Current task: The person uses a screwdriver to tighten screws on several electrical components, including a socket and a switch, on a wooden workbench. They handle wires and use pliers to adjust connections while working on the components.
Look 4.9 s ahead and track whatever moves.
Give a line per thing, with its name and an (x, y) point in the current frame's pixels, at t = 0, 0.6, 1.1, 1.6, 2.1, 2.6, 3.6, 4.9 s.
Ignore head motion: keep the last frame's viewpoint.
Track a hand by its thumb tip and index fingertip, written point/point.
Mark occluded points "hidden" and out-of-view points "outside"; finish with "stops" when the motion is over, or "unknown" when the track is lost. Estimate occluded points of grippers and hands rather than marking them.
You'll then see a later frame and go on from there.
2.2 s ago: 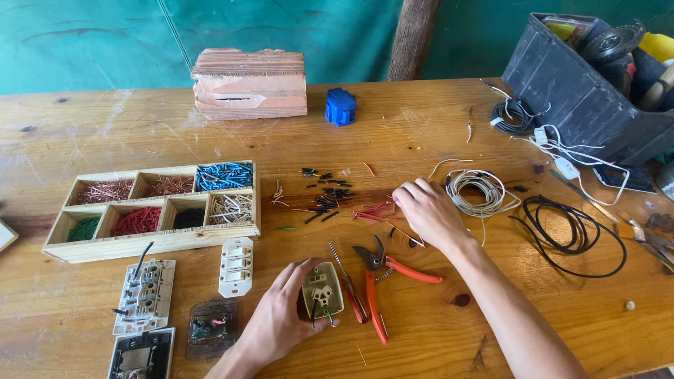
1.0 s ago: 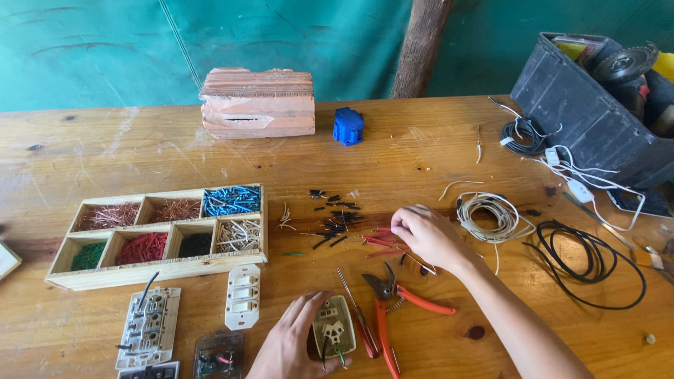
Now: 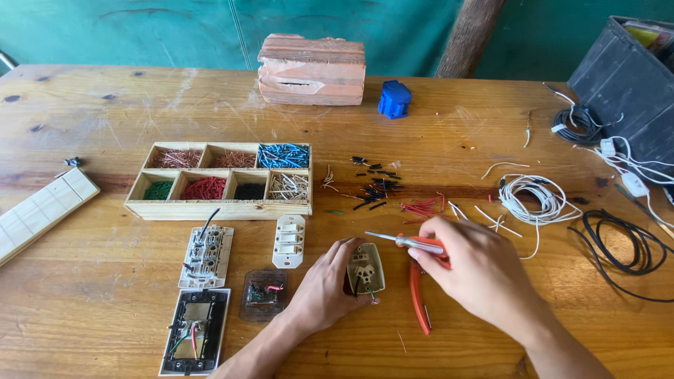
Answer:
orange-handled screwdriver: (415, 243) (380, 246) (385, 254) (379, 260) (376, 258) (376, 252) (382, 255) (382, 246)
right hand: (412, 254)/(425, 243) (372, 249)/(382, 244) (371, 249)/(388, 243) (365, 257)/(378, 256) (368, 262)/(371, 251) (376, 260)/(374, 245) (367, 270)/(385, 247) (371, 250)/(381, 244)

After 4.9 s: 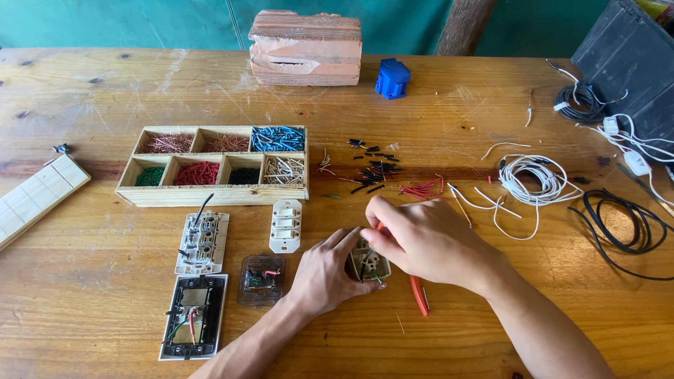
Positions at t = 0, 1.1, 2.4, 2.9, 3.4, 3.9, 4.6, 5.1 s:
orange-handled screwdriver: (379, 230) (383, 233) (381, 239) (412, 249) (439, 258) (447, 240) (457, 218) (418, 229)
short black wire: (361, 273) (361, 271) (360, 273) (367, 254) (375, 234) (383, 214) (362, 193) (362, 193)
left hand: (383, 286)/(365, 230) (383, 287)/(366, 229) (383, 288)/(366, 229) (372, 285)/(361, 223) (364, 281)/(356, 226) (379, 279)/(359, 224) (378, 282)/(360, 223) (375, 286)/(362, 224)
right hand: (369, 233)/(379, 227) (367, 237)/(379, 230) (372, 251)/(380, 236) (366, 289)/(368, 268) (362, 282)/(374, 282) (395, 221)/(399, 222) (375, 210)/(375, 187) (408, 209)/(411, 202)

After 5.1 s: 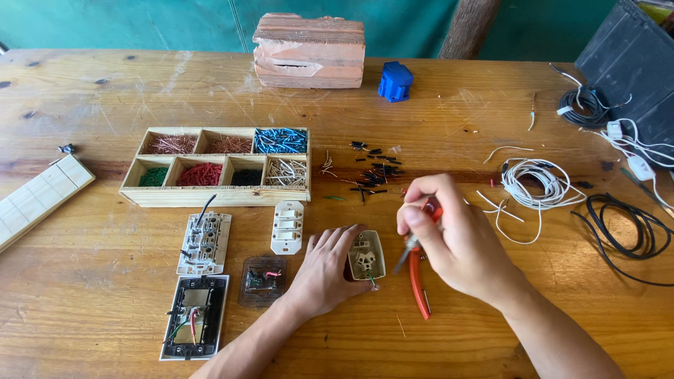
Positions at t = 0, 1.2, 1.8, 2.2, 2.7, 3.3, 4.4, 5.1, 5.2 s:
orange-handled screwdriver: (418, 232) (381, 228) (382, 237) (381, 238) (383, 246) (378, 239) (381, 235) (384, 261) (384, 254)
right hand: (408, 211)/(411, 205) (368, 226)/(375, 223) (376, 239)/(372, 228) (366, 242)/(371, 225) (366, 256)/(375, 235) (364, 247)/(375, 234) (374, 239)/(366, 228) (373, 273)/(372, 251) (365, 266)/(376, 242)

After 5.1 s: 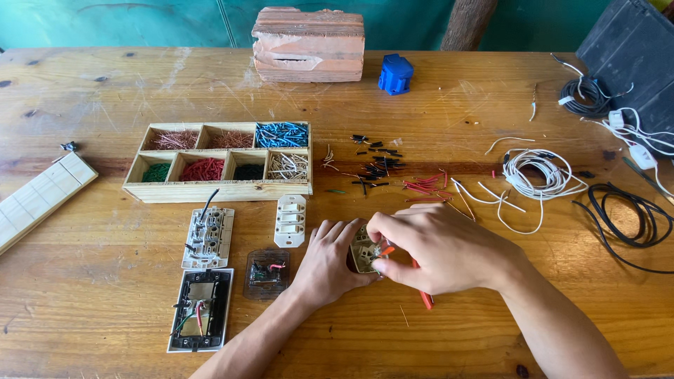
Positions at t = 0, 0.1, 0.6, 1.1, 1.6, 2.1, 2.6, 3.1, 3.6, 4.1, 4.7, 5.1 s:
right hand: (376, 264)/(375, 243) (368, 257)/(379, 234) (375, 241)/(383, 244) (382, 256)/(377, 245) (379, 252)/(376, 235) (374, 249)/(374, 231) (385, 247)/(382, 245) (381, 252)/(372, 237) (378, 261)/(405, 246) (376, 258)/(386, 255) (371, 267)/(390, 248) (359, 269)/(386, 241)

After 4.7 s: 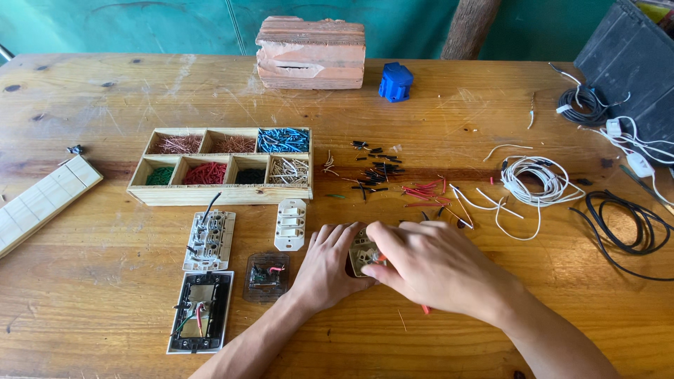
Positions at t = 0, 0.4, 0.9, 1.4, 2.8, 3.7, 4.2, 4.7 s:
orange-handled screwdriver: (380, 258) (376, 253) (374, 250) (381, 261) (380, 256) (378, 251) (381, 254) (416, 234)
right hand: (369, 270)/(387, 252) (357, 272)/(384, 245) (372, 250)/(379, 250) (380, 262)/(382, 257) (376, 258)/(382, 256) (375, 270)/(369, 244) (373, 258)/(382, 250) (410, 238)/(410, 227)

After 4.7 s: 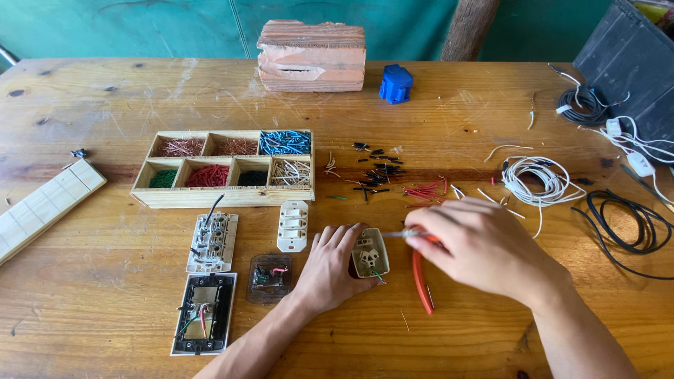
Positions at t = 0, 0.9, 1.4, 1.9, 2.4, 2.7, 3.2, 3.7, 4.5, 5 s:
cream socket with switch: (370, 254) (362, 247) (362, 248) (364, 250) (377, 269) (373, 264) (367, 258) (363, 251) (383, 242) (356, 224)
orange-handled screwdriver: (417, 234) (377, 246) stops
short green wire: (377, 275) (371, 269) (371, 268) (379, 253) (354, 205) (350, 194) (350, 194) (350, 194) (350, 194) hidden
left hand: (381, 284)/(364, 224) (381, 275)/(355, 219) (374, 274)/(357, 219) (382, 279)/(359, 221) (391, 302)/(374, 240) (388, 297)/(367, 234) (383, 291)/(365, 228) (377, 285)/(362, 222) (375, 270)/(358, 211) (366, 287)/(348, 253)
right hand: (412, 239)/(411, 228) (385, 272)/(388, 257) (378, 270)/(386, 273) (389, 257)/(395, 264) (367, 204)/(367, 206) (368, 204)/(363, 195) (398, 248)/(399, 245) (393, 265)/(387, 231) (381, 266)/(383, 216) (354, 248)/(358, 202)

